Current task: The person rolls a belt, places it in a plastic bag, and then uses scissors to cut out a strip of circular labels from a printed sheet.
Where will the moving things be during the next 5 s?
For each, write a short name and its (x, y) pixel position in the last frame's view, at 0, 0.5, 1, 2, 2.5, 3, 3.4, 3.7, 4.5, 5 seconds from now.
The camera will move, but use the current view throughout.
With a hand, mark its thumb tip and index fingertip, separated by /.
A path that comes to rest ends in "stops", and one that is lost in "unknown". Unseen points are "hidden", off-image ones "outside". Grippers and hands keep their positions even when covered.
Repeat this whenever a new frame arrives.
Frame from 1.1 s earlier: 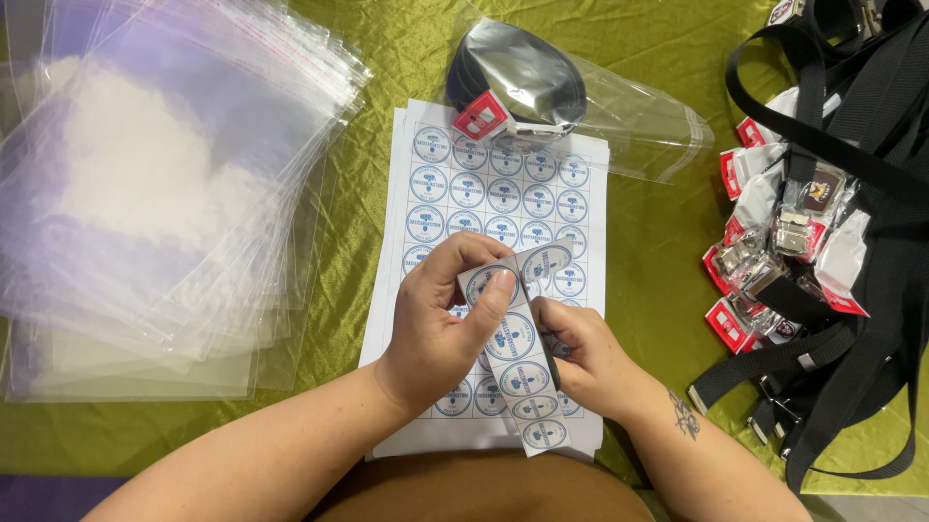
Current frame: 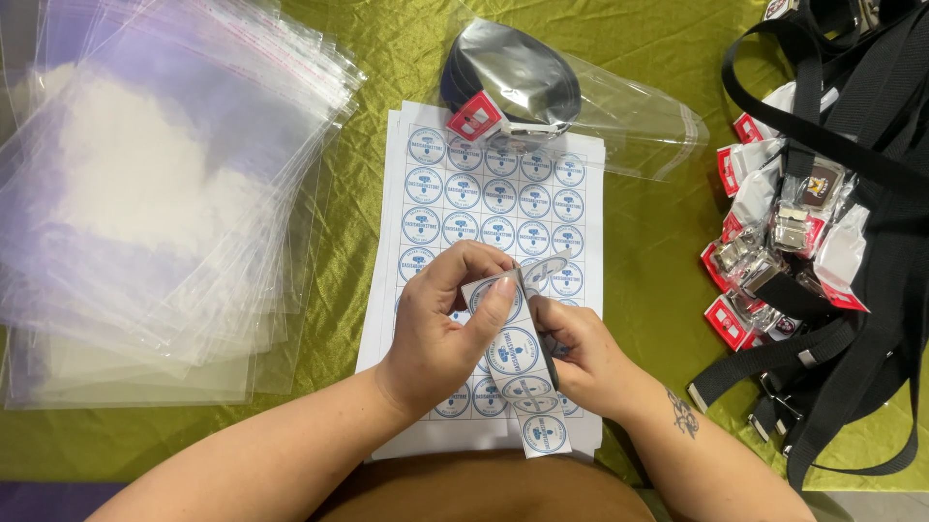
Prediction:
black-handled scissors: (539, 331) (536, 326) (564, 293) (596, 266) (665, 242) (615, 264) (557, 299) (523, 331) stops
strip of round blue labels: (512, 352) (512, 351) (497, 297) (521, 337) (588, 310) (479, 284) (410, 271) (413, 278) (434, 291) (435, 289)
strip of round blue labels: (543, 358) (543, 358) (509, 285) stops
left hand: (502, 281)/(500, 291) (503, 279)/(502, 289) (467, 233)/(471, 242) (528, 291)/(532, 279) (531, 298)/(563, 279) (557, 269)/(539, 310) (487, 236)/(487, 250) (488, 242)/(489, 249) (507, 273)/(496, 290) (507, 273)/(497, 288)
right hand: (515, 346)/(537, 347) (519, 344)/(534, 345) (521, 327)/(530, 310) (543, 288)/(554, 287) (617, 240)/(620, 263) (565, 269)/(576, 293) (534, 331)/(521, 324) (522, 383)/(488, 353) (529, 369)/(496, 351) (528, 365)/(504, 353)

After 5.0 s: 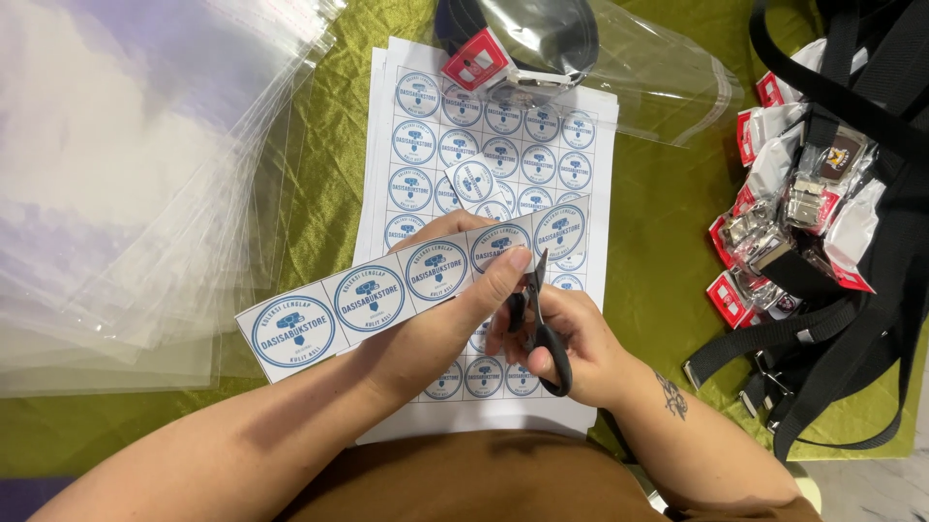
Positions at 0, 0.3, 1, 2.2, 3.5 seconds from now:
black-handled scissors: (536, 310) (532, 300) (529, 294) (536, 291) (565, 256)
strip of round blue labels: (436, 270) (433, 270) (433, 268) (444, 272) (407, 223)
left hand: (523, 254)/(507, 269) (520, 251)/(500, 265) (517, 248)/(505, 264) (526, 257)/(513, 263) (487, 207)/(456, 179)
right hand: (541, 358)/(507, 336) (530, 351)/(509, 338) (520, 344)/(512, 343) (529, 338)/(514, 339) (575, 289)/(592, 256)

